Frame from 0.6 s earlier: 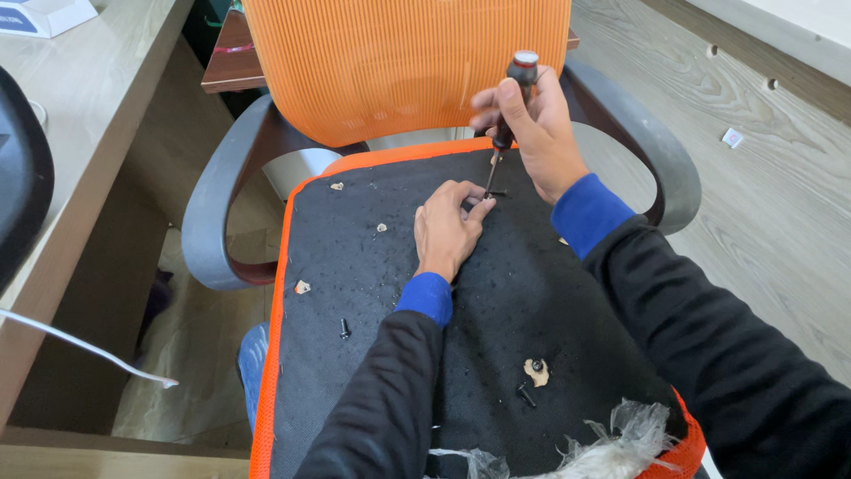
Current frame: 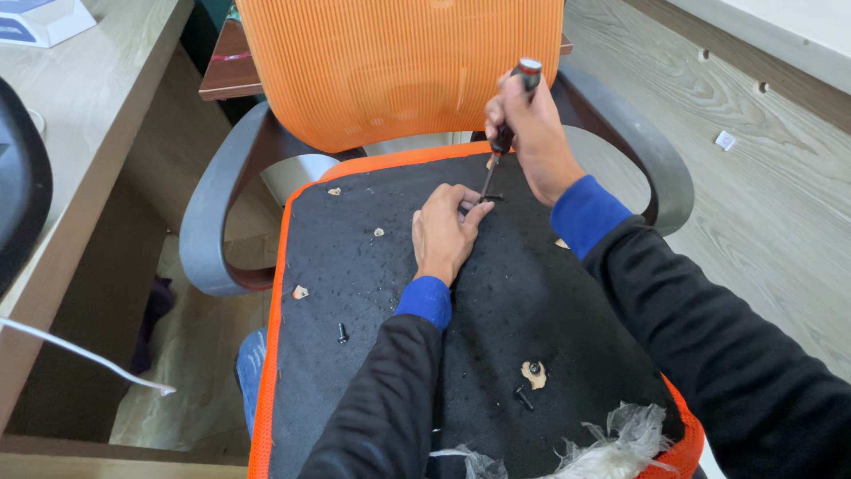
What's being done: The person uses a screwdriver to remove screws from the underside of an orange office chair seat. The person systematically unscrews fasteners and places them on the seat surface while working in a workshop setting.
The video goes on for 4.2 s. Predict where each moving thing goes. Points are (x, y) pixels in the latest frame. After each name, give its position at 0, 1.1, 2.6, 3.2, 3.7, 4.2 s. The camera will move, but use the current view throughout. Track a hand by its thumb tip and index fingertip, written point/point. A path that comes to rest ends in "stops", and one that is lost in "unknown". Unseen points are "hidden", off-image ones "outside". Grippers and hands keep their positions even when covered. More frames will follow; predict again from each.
left hand: (490, 206)/(477, 205) (491, 204)/(476, 202) (490, 209)/(474, 202) (492, 214)/(462, 182) (515, 222)/(468, 183) (511, 222)/(476, 185)
right hand: (518, 75)/(497, 82) (526, 76)/(496, 91) (535, 77)/(499, 87) (499, 84)/(492, 85) (521, 76)/(500, 84) (521, 77)/(483, 86)

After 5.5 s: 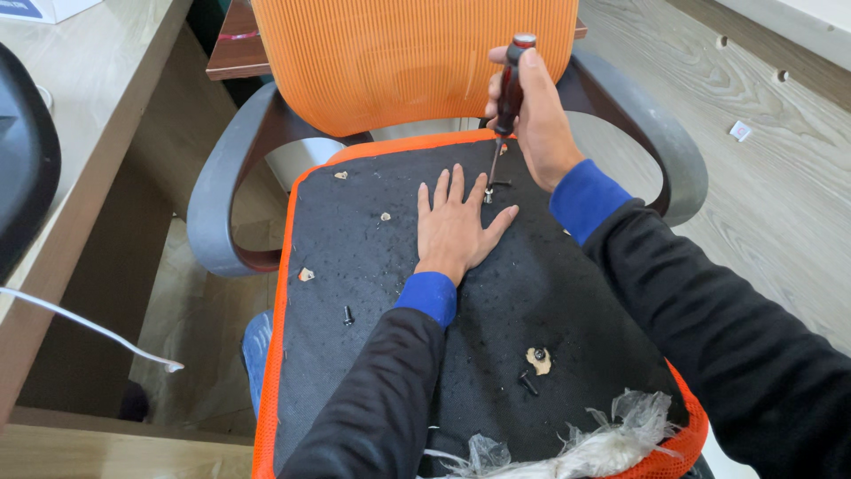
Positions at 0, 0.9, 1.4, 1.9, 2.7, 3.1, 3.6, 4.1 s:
right hand: (525, 57)/(496, 59) (512, 59)/(499, 62) (520, 55)/(497, 64) (536, 51)/(502, 55) (494, 73)/(494, 73) (493, 86)/(497, 72) (513, 74)/(500, 65) (509, 78)/(500, 68)

